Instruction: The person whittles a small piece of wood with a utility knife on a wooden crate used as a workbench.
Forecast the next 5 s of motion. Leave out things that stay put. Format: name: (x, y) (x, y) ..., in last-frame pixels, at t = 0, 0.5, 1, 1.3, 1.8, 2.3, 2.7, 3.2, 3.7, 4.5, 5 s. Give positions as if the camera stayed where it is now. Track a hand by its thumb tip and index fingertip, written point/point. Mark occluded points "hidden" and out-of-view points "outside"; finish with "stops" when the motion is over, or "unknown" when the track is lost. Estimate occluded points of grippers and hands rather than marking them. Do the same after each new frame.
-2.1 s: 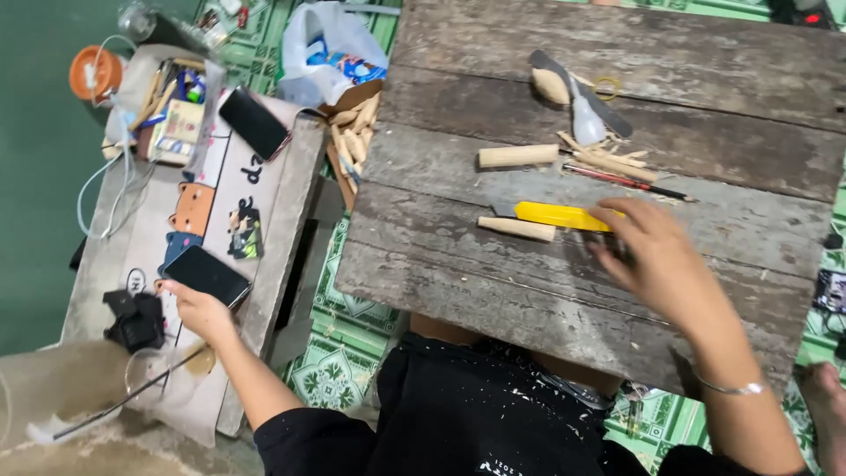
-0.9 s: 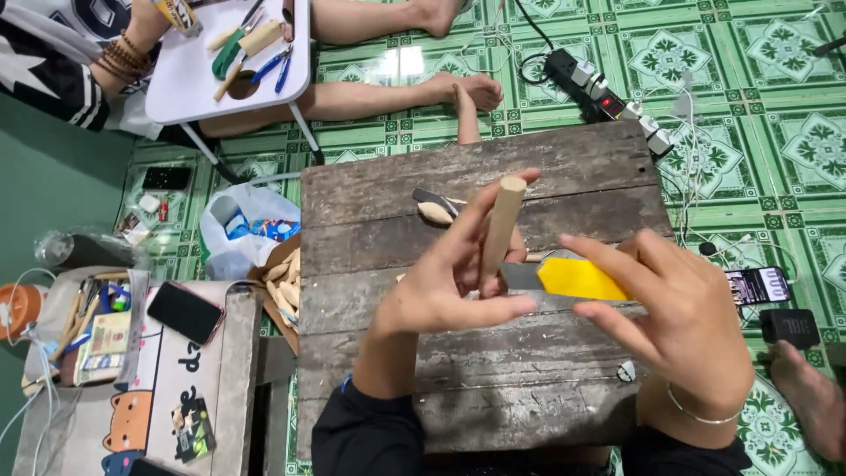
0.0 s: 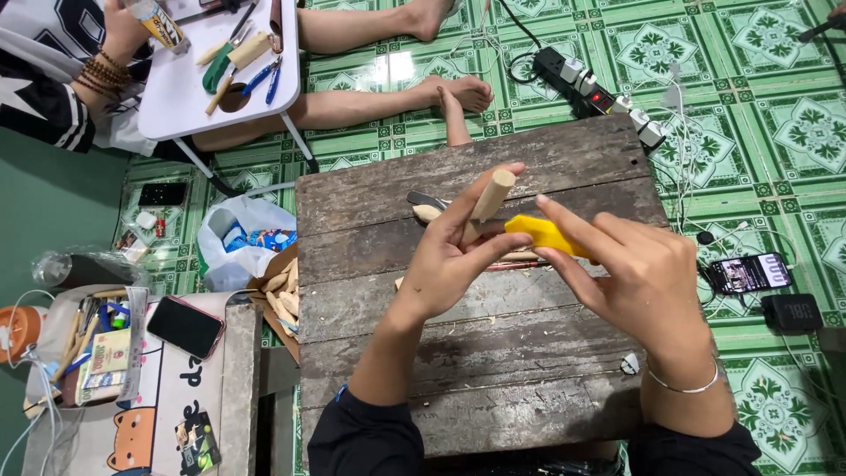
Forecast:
yellow utility knife: (545, 235) (554, 228) (552, 218) (544, 209) (574, 208) (570, 207) (565, 202) (584, 211) (552, 218) (530, 213) (584, 166)
short whittled wooden dowel: (488, 205) (500, 190) (494, 186) (482, 182) (497, 190) (498, 189) (491, 185) (466, 183) (492, 194) (463, 192) (412, 203)
left hand: (520, 246)/(514, 168) (531, 240)/(515, 150) (528, 224)/(514, 151) (525, 207)/(503, 146) (541, 228)/(531, 155) (537, 216)/(527, 210) (533, 208)/(521, 203) (466, 194)/(492, 177) (518, 225)/(518, 193) (507, 220)/(493, 193) (453, 227)/(443, 181)
right hand: (548, 237)/(547, 194) (553, 234)/(550, 193) (550, 221)/(551, 180) (536, 214)/(549, 170) (568, 211)/(572, 174) (562, 212)/(564, 169) (556, 208)/(561, 164) (571, 223)/(580, 177) (547, 218)/(549, 177) (524, 219)/(531, 185) (561, 170)/(560, 167)

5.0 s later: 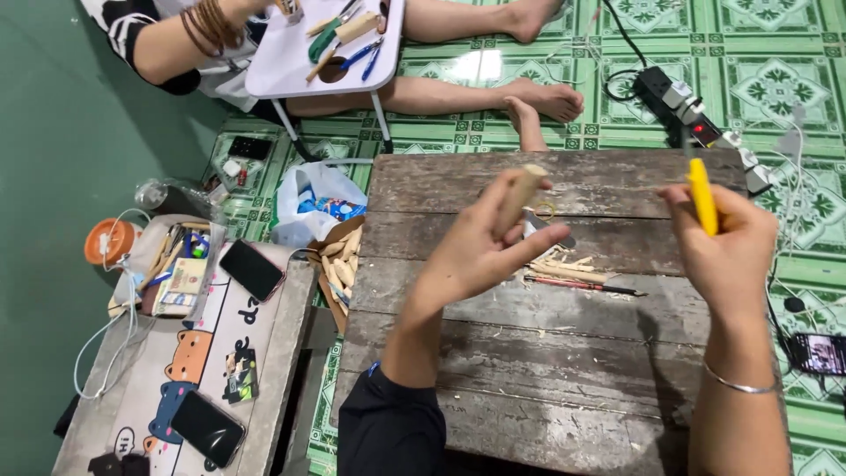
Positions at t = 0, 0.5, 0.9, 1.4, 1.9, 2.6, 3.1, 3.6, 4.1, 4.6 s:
yellow utility knife: (702, 196) (697, 216) (640, 268) (627, 269) (616, 231) (583, 276) (577, 279) (577, 274) (576, 275) (581, 280)
short whittled wooden dowel: (518, 198) (545, 211) (567, 231) (576, 235) (572, 196) (551, 258) (541, 264) (541, 261) (545, 259) (549, 259)
left hand: (560, 231)/(550, 183) (578, 244)/(583, 191) (584, 275)/(614, 220) (610, 272)/(603, 249) (604, 219)/(606, 195) (571, 278)/(571, 262) (561, 281)/(551, 258) (570, 272)/(561, 251) (568, 272)/(561, 257) (573, 284)/(561, 270)
right hand: (673, 196)/(672, 192) (672, 224)/(673, 200) (633, 281)/(646, 237) (637, 270)/(655, 232) (623, 234)/(645, 199) (591, 286)/(593, 263) stops

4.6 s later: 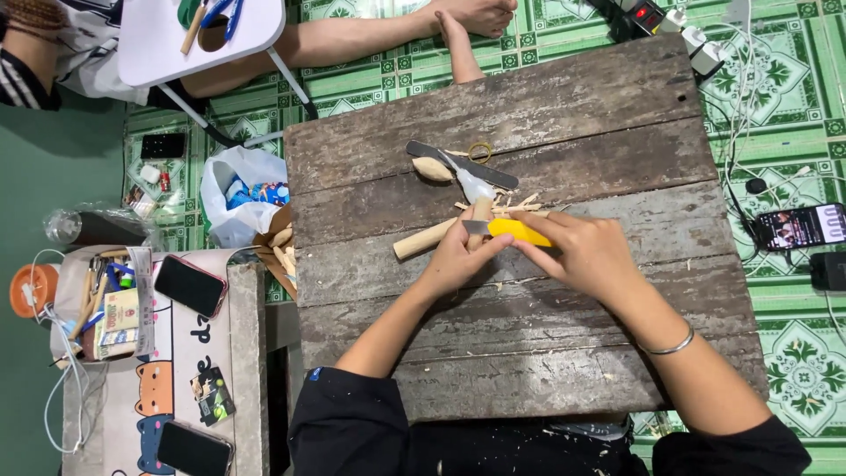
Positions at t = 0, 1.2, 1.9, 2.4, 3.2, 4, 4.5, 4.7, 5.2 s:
yellow utility knife: (520, 233) (510, 232) (569, 239) (586, 258) stops
short whittled wooden dowel: (478, 221) (471, 226) (460, 232) (343, 367) (306, 399) (296, 394) (311, 375) (360, 335) (380, 251)
weathered wooden crate table: (506, 227) (506, 227) (506, 227) (518, 253) (516, 306) (506, 338) (503, 338) (505, 319) (535, 231)
left hand: (508, 243)/(495, 229) (499, 235)/(484, 237) (466, 244)/(469, 238) (349, 373)/(339, 353) (319, 393)/(306, 387) (311, 392)/(293, 387) (323, 380)/(308, 373) (364, 338)/(362, 328) (391, 253)/(402, 238)
right hand: (520, 242)/(518, 217) (514, 243)/(508, 213) (584, 263)/(584, 226) (643, 329)/(659, 308) (666, 372)/(656, 369) (650, 356)/(646, 358) (660, 375)/(673, 371) (684, 341)/(702, 343) (701, 288)/(725, 287)

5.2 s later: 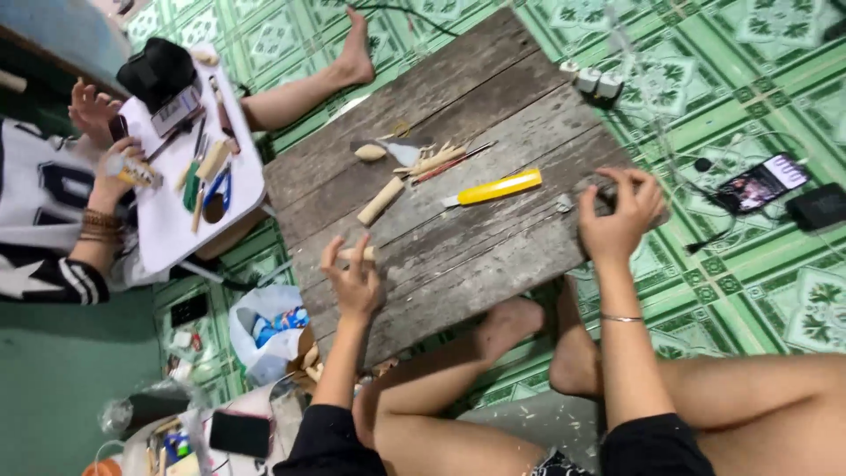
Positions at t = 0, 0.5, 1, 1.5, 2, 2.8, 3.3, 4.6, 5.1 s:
yellow utility knife: (497, 188) (497, 188) (497, 188) (497, 188) (497, 188) (497, 188) (427, 216) (430, 234) (433, 217)
short whittled wooden dowel: (357, 254) (249, 285) (256, 454) (397, 469) (401, 326) (415, 235) (408, 250) (397, 240) (401, 235)
weathered wooden crate table: (449, 188) (466, 186) (507, 205) (512, 227) (431, 260) (411, 222) stops
left hand: (368, 258)/(368, 236) (266, 291)/(264, 284) (285, 461)/(278, 453) outside/(405, 446) (412, 333)/(412, 313) (416, 235)/(427, 230) (408, 251)/(416, 240) (423, 238)/(417, 233) (422, 221)/(420, 245)
right hand: (590, 188)/(598, 175) (572, 191)/(604, 156) (566, 307)/(572, 307) (525, 310)/(533, 315) (481, 350)/(494, 349) (471, 307)/(469, 288) (430, 229)/(425, 205) (434, 245)/(422, 225) (435, 231)/(432, 210)

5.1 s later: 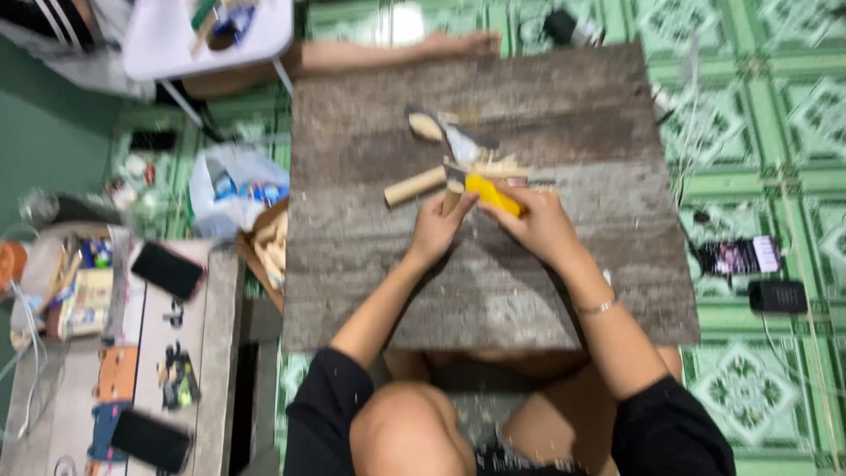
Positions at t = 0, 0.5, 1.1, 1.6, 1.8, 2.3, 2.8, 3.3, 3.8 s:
yellow utility knife: (492, 194) (492, 214) (484, 208) (486, 215) (488, 213) (479, 213) (480, 218) (475, 219) (478, 209)
left hand: (480, 195)/(464, 217) (477, 215)/(467, 202) (470, 207)/(456, 217) (474, 216)/(462, 207) (475, 213)/(458, 213) (465, 206)/(449, 214) (470, 213)/(458, 207) (467, 205)/(451, 215) (459, 203)/(454, 199)
right hand: (491, 211)/(495, 187) (494, 220)/(491, 204) (488, 214)/(488, 199) (489, 219)/(489, 208) (489, 217)/(489, 205) (480, 217)/(480, 201) (480, 222)/(481, 209) (472, 221)/(473, 209) (477, 216)/(477, 205)

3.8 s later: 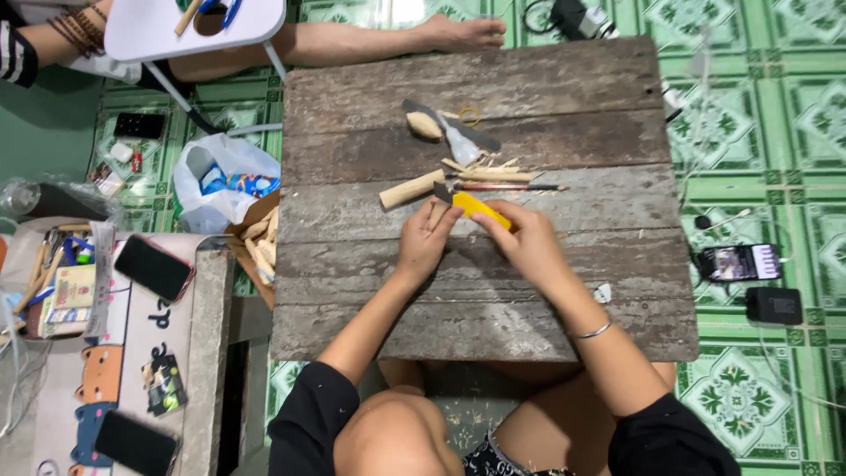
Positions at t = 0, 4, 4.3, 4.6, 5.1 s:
yellow utility knife: (481, 210) hidden (553, 194) (478, 238) (483, 243)
short whittled wooden dowel: (439, 208) (365, 199) (455, 212) (447, 220) (444, 233)
left hand: (462, 205)/(456, 200) (379, 206)/(391, 206) (451, 212)/(459, 193) (462, 243)/(457, 219) (470, 244)/(463, 237)

